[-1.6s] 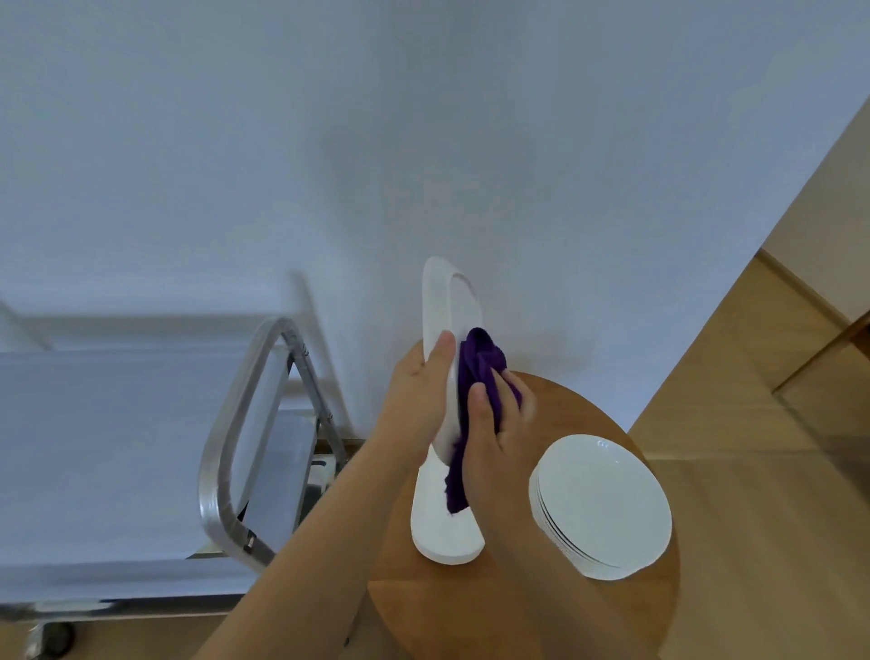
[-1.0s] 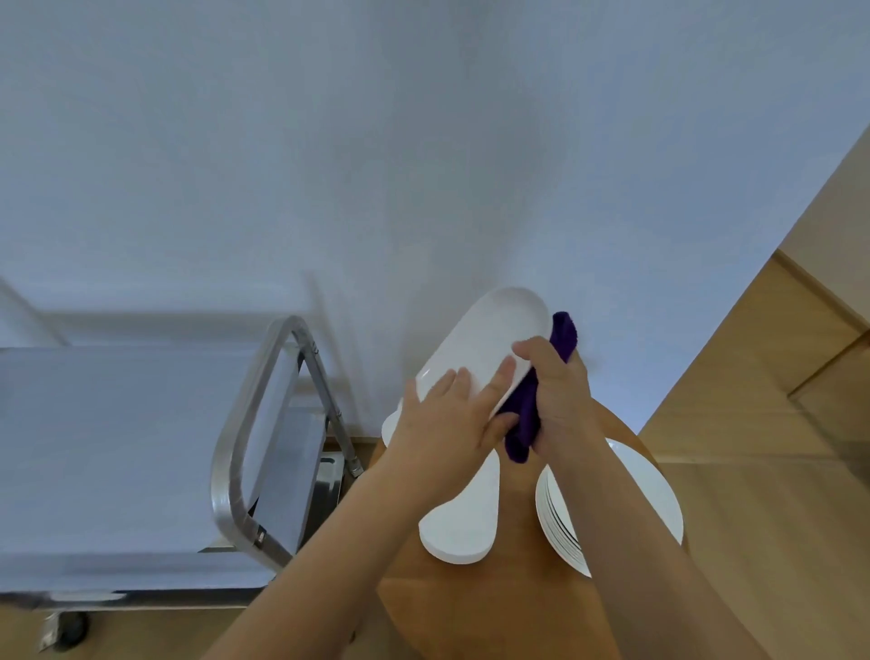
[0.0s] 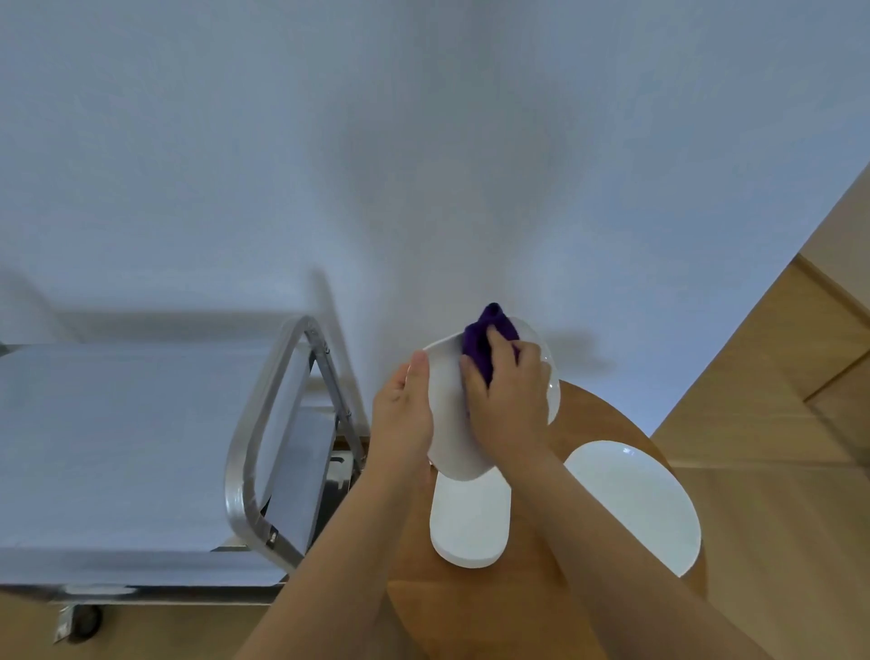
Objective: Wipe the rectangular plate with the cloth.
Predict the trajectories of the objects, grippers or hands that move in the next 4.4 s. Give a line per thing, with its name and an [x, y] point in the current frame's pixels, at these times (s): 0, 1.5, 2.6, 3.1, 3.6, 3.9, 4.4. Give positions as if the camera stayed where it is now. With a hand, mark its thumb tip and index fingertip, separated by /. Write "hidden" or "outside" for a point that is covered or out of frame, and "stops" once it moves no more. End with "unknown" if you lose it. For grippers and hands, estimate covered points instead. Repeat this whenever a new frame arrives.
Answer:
purple cloth: [485, 337] [473, 468] [481, 480] [494, 499] [476, 470] [472, 398] [503, 342]
white rectangular plate: [469, 401] [426, 427] stops
white rectangular plate: [470, 514] [470, 514] [470, 514] [464, 495] [501, 438] [507, 448] [471, 405]
left hand: [413, 345]/[442, 359] [379, 405]/[382, 420] [443, 493]/[433, 504] [436, 467]/[431, 476] [444, 421]/[463, 432] [437, 405]/[463, 411] [427, 383]/[454, 408]
right hand: [471, 353]/[494, 320] [463, 474]/[471, 452] [474, 485]/[483, 464] [487, 498]/[496, 479] [455, 518]/[461, 480] [462, 429]/[468, 401] [492, 378]/[502, 348]

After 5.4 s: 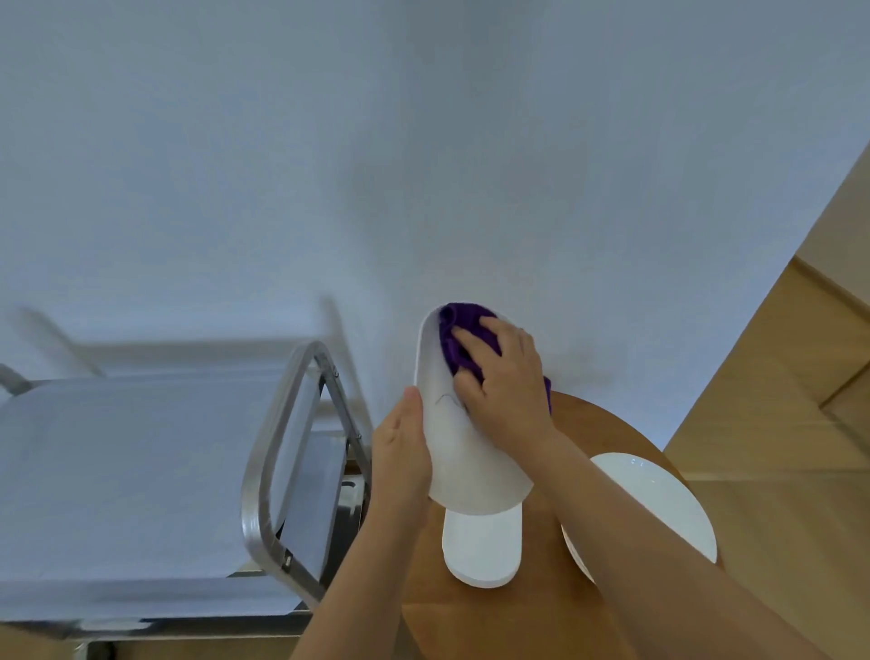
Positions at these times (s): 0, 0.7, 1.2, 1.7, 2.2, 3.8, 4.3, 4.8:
purple cloth: [466, 336] [440, 407] [551, 445] [450, 307] [505, 335] [453, 360] [451, 289] [470, 460]
white rectangular plate: [469, 415] [455, 368] [445, 371] [470, 406] [428, 356] hidden [451, 385] [430, 350]
left hand: [414, 386]/[450, 422] [398, 336]/[431, 355] [396, 373]/[407, 357] [425, 346]/[470, 358] [356, 338]/[403, 334] unknown
right hand: [465, 363]/[461, 334] [439, 462]/[431, 406] [516, 383]/[503, 368] [430, 329]/[443, 299] [482, 337]/[498, 317] [440, 380]/[444, 352] [443, 295]/[442, 275] [461, 393]/[447, 422]

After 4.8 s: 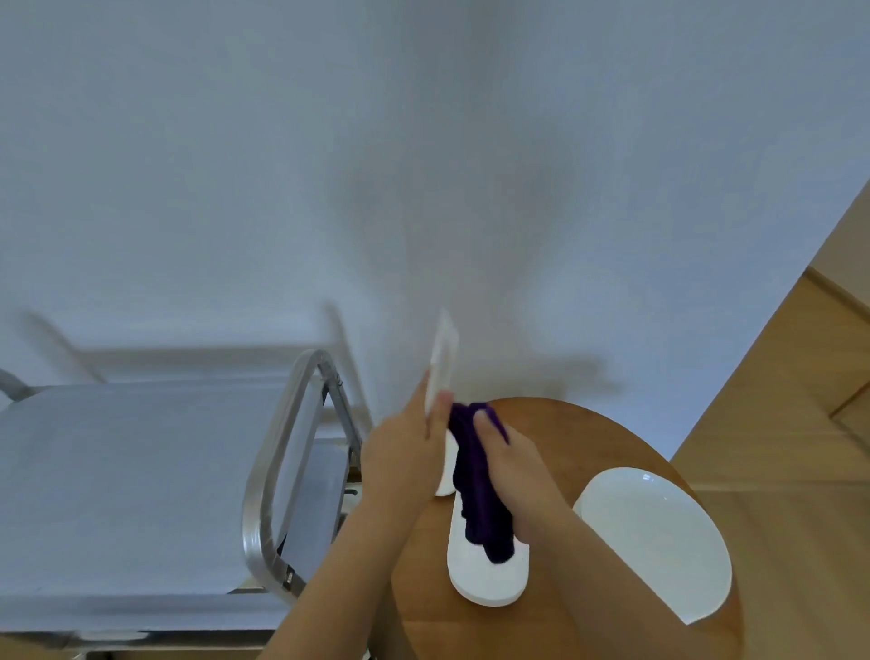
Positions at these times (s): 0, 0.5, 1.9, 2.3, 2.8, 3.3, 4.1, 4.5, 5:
purple cloth: [480, 479] [551, 470] [443, 457] [502, 472] [492, 555] [496, 553] [523, 538] [517, 532] [461, 500]
white rectangular plate: [442, 367] [467, 426] [433, 456] [420, 452] [441, 434] [451, 443] [439, 438] stops
white rectangular plate: [485, 558] [485, 558] [485, 558] [485, 558] [485, 558] [485, 558] [486, 530] [482, 499] [497, 469]
left hand: [446, 387]/[444, 374] [419, 417]/[374, 382] [371, 430]/[400, 445] [369, 446]/[385, 457] [402, 428]/[409, 447] [412, 455]/[397, 460] [451, 525]/[444, 534] [445, 487]/[450, 489] [427, 455]/[452, 475]
right hand: [471, 409]/[456, 439] [525, 413]/[522, 405] [445, 487]/[440, 464] [492, 482]/[502, 462] [475, 573]/[486, 550] [483, 562]/[496, 542] [511, 541]/[526, 522] [502, 558]/[510, 518] [449, 533]/[447, 508]

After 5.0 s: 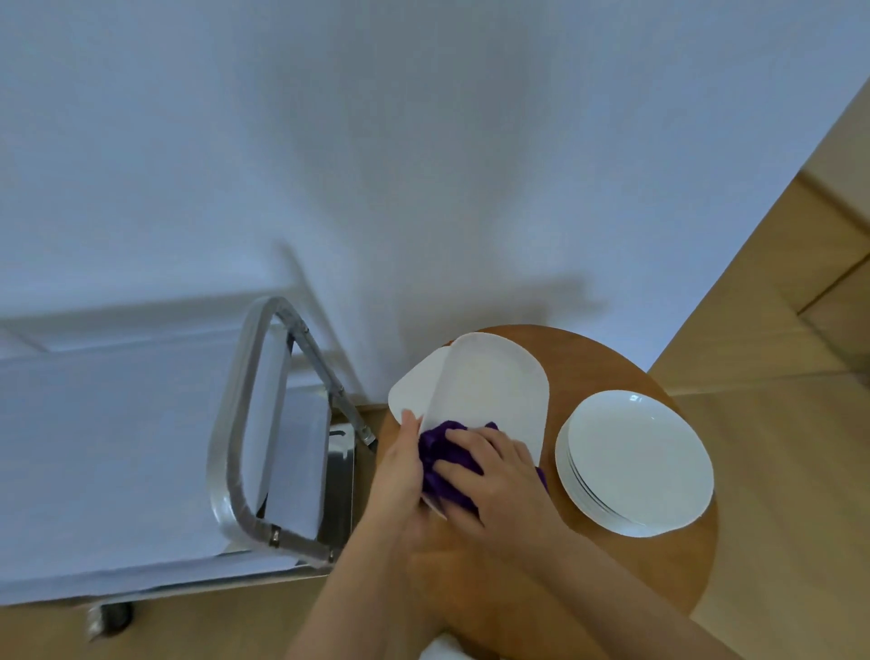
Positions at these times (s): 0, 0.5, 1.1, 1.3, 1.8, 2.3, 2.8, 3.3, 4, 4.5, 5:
purple cloth: [447, 457] [467, 321] [439, 410] [430, 416] [485, 291] [533, 377] [547, 412] [428, 317] [557, 310] [569, 301] [507, 321]
white rectangular plate: [484, 415] [473, 404] [460, 347] [463, 354] [469, 383] [480, 327] [473, 351] [433, 398] [438, 371] [444, 327] [454, 359]
left hand: [406, 410]/[437, 426] [414, 393]/[439, 403] [393, 359]/[425, 363] [396, 365]/[434, 380] [425, 386]/[456, 388] [501, 422]/[461, 351] [408, 391]/[410, 367] [463, 423]/[458, 368] [406, 462]/[391, 379] [465, 424]/[424, 346] [395, 338]/[452, 337]
right hand: [436, 494]/[433, 466] [467, 350]/[469, 325] [438, 451]/[432, 409] [427, 453]/[412, 414] [480, 311]/[481, 282] [513, 293]/[513, 291] [543, 332]/[531, 315] [421, 359]/[416, 314] [514, 298]/[549, 286] [531, 282]/[562, 259] [490, 308]/[510, 299]

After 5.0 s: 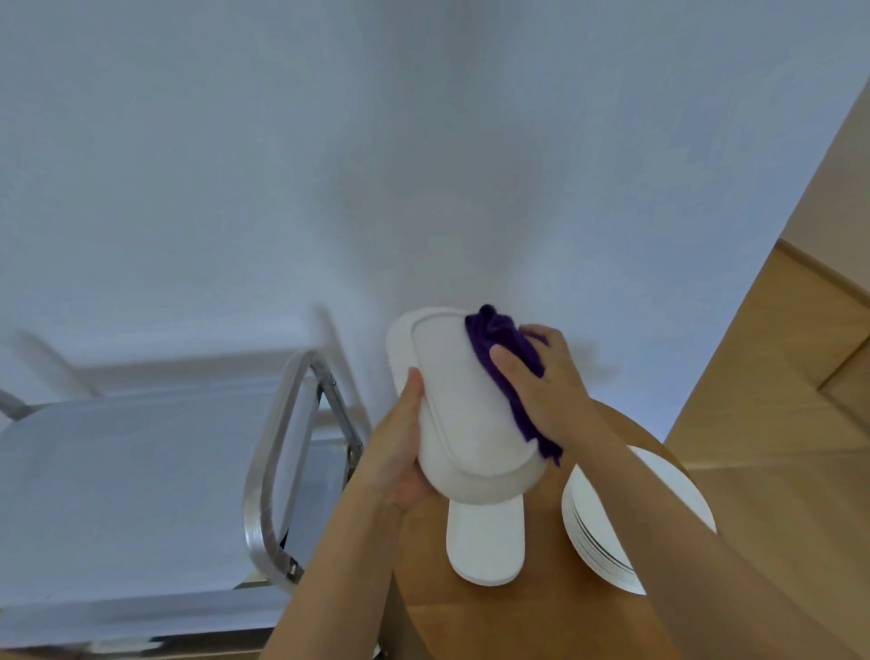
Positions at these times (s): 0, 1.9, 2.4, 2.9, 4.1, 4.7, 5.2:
purple cloth: [503, 357] [540, 449] [543, 388] [421, 421] [497, 482] [507, 512] [511, 519]
white rectangular plate: [466, 404] [472, 390] [457, 416] [465, 395] [441, 433] [449, 437] [439, 436]
right hand: [490, 346]/[505, 340] [525, 382]/[509, 376] [530, 356]/[532, 357] [413, 456]/[407, 422] [490, 486]/[501, 469] [500, 513]/[510, 499] [505, 517]/[517, 505]

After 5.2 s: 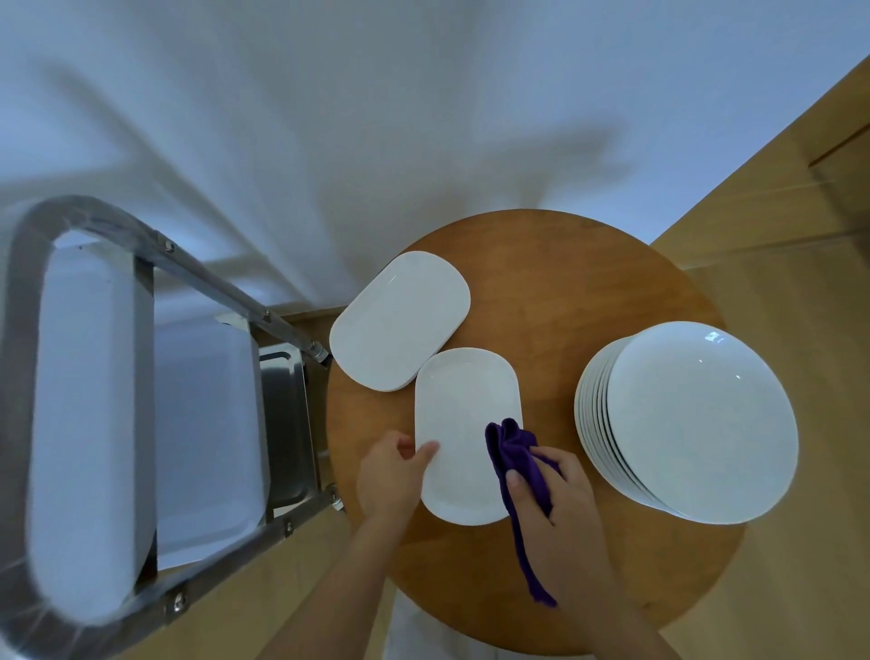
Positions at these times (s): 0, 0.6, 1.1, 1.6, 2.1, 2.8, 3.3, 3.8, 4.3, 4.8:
purple cloth: [517, 469] [534, 506] [555, 526] [502, 618] [470, 612] [608, 475] outside [473, 526] outside outside
white rectangular plate: [466, 435] [467, 429] [445, 440] [508, 488] [520, 554] [534, 615] [481, 535] outside [425, 529] [526, 562]
left hand: [433, 435]/[415, 443] [423, 426]/[412, 438] [394, 439]/[394, 447] [422, 513]/[442, 483] [382, 627]/[456, 544] outside outside/[405, 585] outside outside/[350, 575] [390, 657]/[413, 546]
right hand: [509, 472]/[523, 441] [528, 510]/[540, 474] [546, 527]/[554, 493] outside/[475, 655] outside/[436, 598] [551, 531]/[596, 427] outside [454, 573]/[455, 473] outside outside

